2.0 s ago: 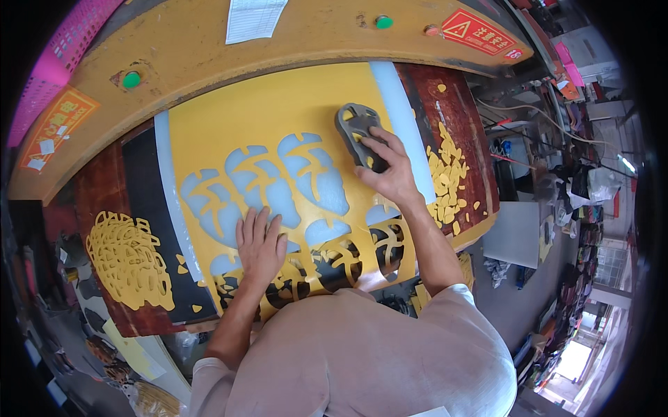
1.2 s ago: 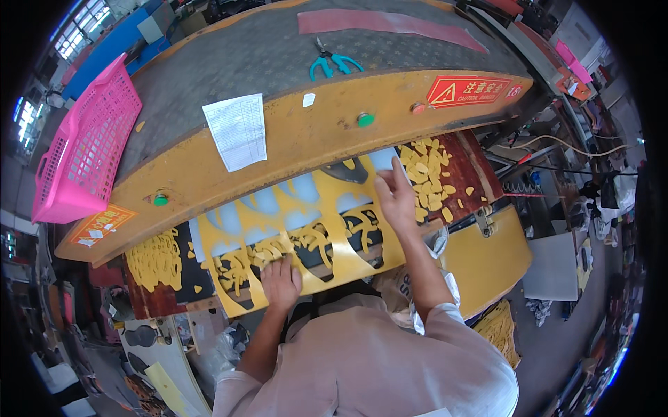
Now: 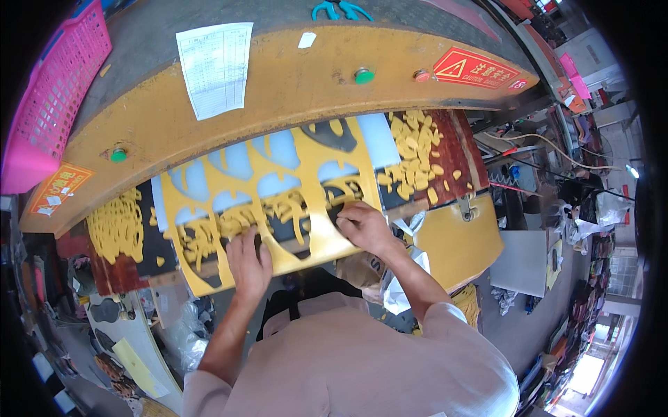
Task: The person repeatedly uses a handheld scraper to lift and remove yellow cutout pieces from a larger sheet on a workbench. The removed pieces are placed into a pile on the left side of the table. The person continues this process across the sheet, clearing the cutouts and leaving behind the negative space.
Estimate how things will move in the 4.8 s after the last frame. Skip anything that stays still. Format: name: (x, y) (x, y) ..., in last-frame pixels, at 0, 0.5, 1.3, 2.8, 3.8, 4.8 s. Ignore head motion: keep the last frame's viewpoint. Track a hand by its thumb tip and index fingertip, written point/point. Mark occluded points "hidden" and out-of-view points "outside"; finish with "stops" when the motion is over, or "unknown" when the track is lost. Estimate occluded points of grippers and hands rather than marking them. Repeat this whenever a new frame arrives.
dark metal cutting die: (330, 133) (313, 158) (348, 141) (318, 169) (317, 157) (427, 208)
large yellow sheet: (273, 203) (253, 175) (253, 175) (253, 175) (270, 189) (279, 218)
red-brown sliding press table: (451, 154) (432, 148) stops
yellow lattice cutout piece: hidden hidden (297, 145) (261, 227) hidden hidden
left hand: (264, 242)/(258, 224) (331, 224)/(334, 214) (274, 178)/(275, 184) (255, 198)/(256, 197) (245, 227)/(240, 209) (287, 247)/(284, 224)
right hand: (345, 215)/(345, 208) (323, 190)/(321, 163) (350, 130)/(346, 137) (270, 204)/(272, 201) (309, 183)/(318, 155) (453, 203)/(424, 195)

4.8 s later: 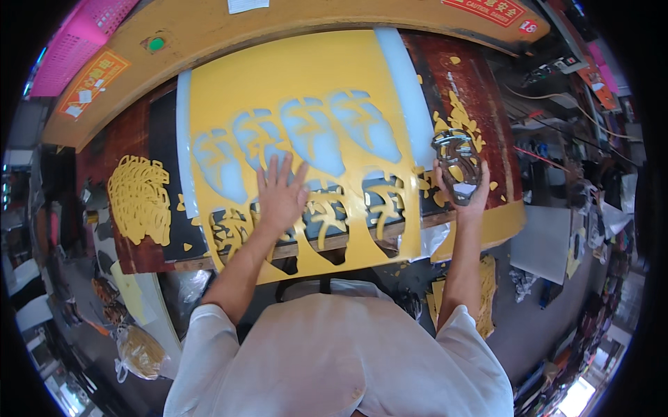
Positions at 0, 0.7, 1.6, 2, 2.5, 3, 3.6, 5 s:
dark metal cutting die: (457, 165) (454, 175) (234, 117) (242, 127) (244, 131) (244, 131) hidden (271, 86)
large yellow sheet: (297, 156) (296, 152) (234, 138) (234, 138) (234, 138) (279, 196) (259, 115) (294, 108)
red-brown sliding press table: (470, 109) (470, 109) (470, 109) (470, 109) (470, 109) (489, 178) (474, 85) (407, 51)
left hand: (305, 191)/(304, 166) (301, 173)/(288, 146) (216, 194)/(202, 175) (217, 199)/(204, 180) (210, 194)/(201, 176) (219, 245)/(211, 240) (189, 147)/(187, 149) (230, 202)/(226, 205)
right hand: (485, 162)/(455, 150) (482, 178)/(456, 161) (209, 153)/(209, 131) (213, 154)/(218, 134) (261, 130)/(267, 127) (308, 175)/(307, 168) (328, 105)/(331, 98) (256, 94)/(266, 81)

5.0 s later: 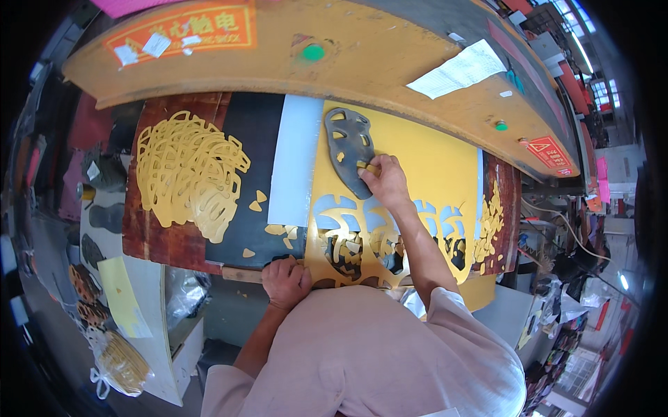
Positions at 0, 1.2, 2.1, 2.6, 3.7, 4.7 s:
dark metal cutting die: (351, 149) (313, 164) (313, 164) (313, 164) (369, 171) (362, 179)
large yellow sheet: (395, 203) (387, 218) (372, 208) (357, 238) (364, 242) (364, 242)
red-brown sliding press table: (503, 208) (517, 241) (503, 220) (485, 242) (496, 243) (496, 243)
yellow lattice cutout piece: hidden hidden hidden hidden (354, 181) (212, 243)
left hand: (305, 269)/(301, 271) (278, 244)/(273, 247) (270, 200)/(265, 203) (260, 259)/(256, 257) (341, 234)/(337, 213) (197, 249)/(186, 235)
right hand: (362, 171)/(373, 160) (442, 222)/(447, 207) (411, 218)/(411, 218) (392, 254)/(400, 245) (372, 182)/(359, 168) (371, 190)/(354, 175)

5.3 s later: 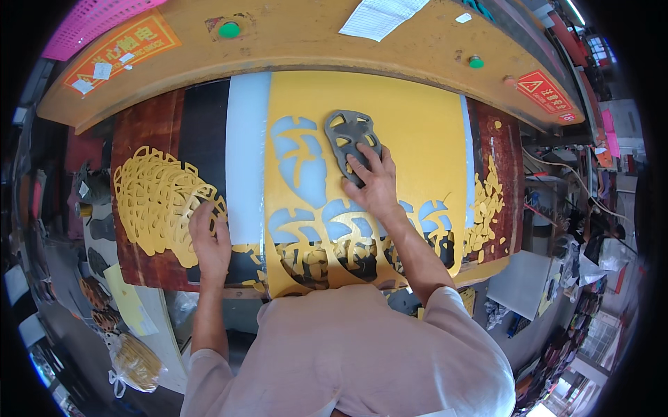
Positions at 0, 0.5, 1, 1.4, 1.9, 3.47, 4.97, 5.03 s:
dark metal cutting die: (354, 146) (368, 156) hidden hidden hidden (363, 138) (410, 128) (412, 130)
large yellow sheet: (360, 188) (389, 205) (405, 175) (389, 171) (374, 153) (366, 173) stops
red-brown sliding press table: (498, 172) (530, 220) (554, 189) (535, 182) (509, 159) (507, 165) stops
left hand: (221, 220)/(213, 204) (328, 281)/(330, 274) (378, 198)/(378, 188) (355, 178)/(357, 170) (342, 181)/(343, 170) (359, 234)/(362, 219) (191, 248)/(195, 241) (189, 249)/(194, 244)
right hand: (349, 181)/(351, 159) (453, 204)/(452, 193) (521, 153)/(533, 137) (429, 187)/(430, 183) (412, 187)/(413, 185) (355, 182)/(361, 146) (431, 121)/(408, 123) (428, 120)/(407, 122)

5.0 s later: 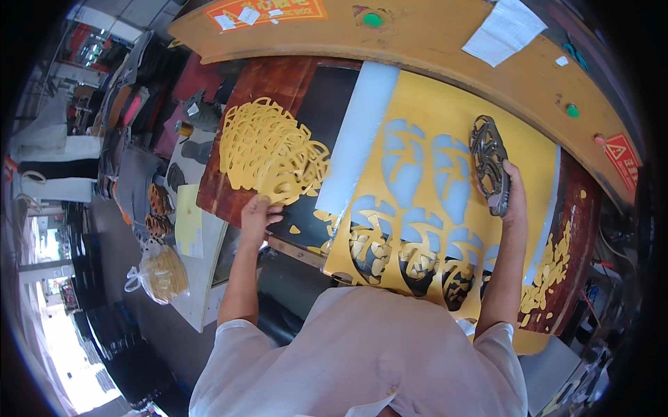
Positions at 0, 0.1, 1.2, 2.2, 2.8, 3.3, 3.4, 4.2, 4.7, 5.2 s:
dark metal cutting die: (490, 165) (491, 167) (539, 297) (488, 187) hidden hidden hidden (459, 193) (495, 192) (495, 196)
large yellow sheet: (444, 198) (444, 198) (444, 198) (435, 208) (424, 172) (420, 183) (425, 186) (417, 201) stops
red-brown sliding press table: (574, 240) (574, 240) (574, 240) (571, 278) (596, 240) (575, 232) (572, 237) (563, 241) stops
yellow lattice cutout piece: hidden hidden hidden hidden hidden hidden hidden hidden (486, 194) (281, 197)
left hand: (267, 197)/(273, 194) (265, 197)/(271, 195) (433, 254)/(426, 248) (373, 246)/(372, 243) (374, 155)/(371, 154) (375, 157)/(372, 157) (382, 169)/(379, 169) (446, 265)/(441, 264) (485, 248)/(480, 224) (259, 206)/(268, 218)
right hand: (509, 163)/(490, 160) (507, 162)/(489, 159) (548, 311)/(545, 288) (524, 246)/(526, 240) (533, 179)/(547, 166) (489, 197)/(493, 196) (487, 207)/(490, 205) (445, 225)/(455, 199) (498, 190)/(494, 175) (509, 198)/(495, 182)

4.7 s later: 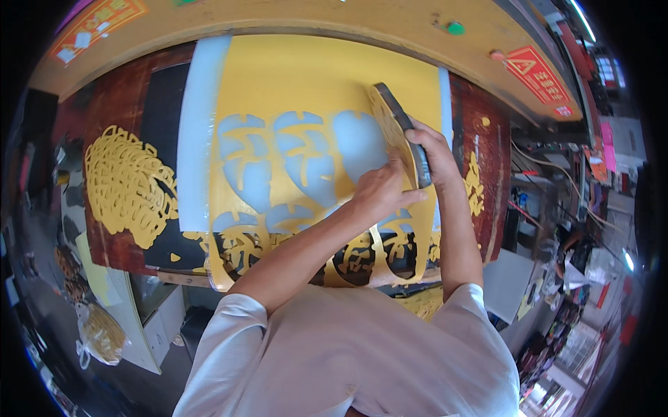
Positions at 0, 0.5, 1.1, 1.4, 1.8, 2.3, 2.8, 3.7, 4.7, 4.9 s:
dark metal cutting die: (404, 133) (406, 138) (409, 149) (416, 149) (405, 152) (411, 149) (470, 170) (438, 154) hidden hidden
large yellow sheet: (324, 162) (324, 162) (324, 162) (324, 162) (324, 162) (324, 162) (324, 162) (324, 162) (439, 158) (432, 162)
red-brown sliding press table: (485, 162) (485, 162) (485, 162) (485, 162) (485, 162) (485, 162) (511, 184) (509, 167) (551, 180) (547, 193)
yellow lattice cutout piece: (394, 138) (167, 215) (116, 244) (133, 231) (135, 225) hidden hidden hidden hidden hidden
left hand: (407, 195)/(394, 171) (150, 234)/(164, 242) (91, 264)/(101, 264) (119, 255)/(113, 253) (118, 213)/(110, 208) (116, 214)/(118, 214) (154, 252)/(147, 250) (389, 256)/(379, 255) (392, 164)/(392, 153) (387, 161)/(388, 150)
right hand: (409, 131)/(398, 116) (424, 138)/(402, 122) (426, 148)/(404, 130) (435, 150)/(412, 130) (424, 153)/(403, 131) (422, 146)/(408, 131) (478, 173)/(470, 155) (427, 184)/(439, 164) (517, 133)/(540, 116) (490, 166)/(504, 149)

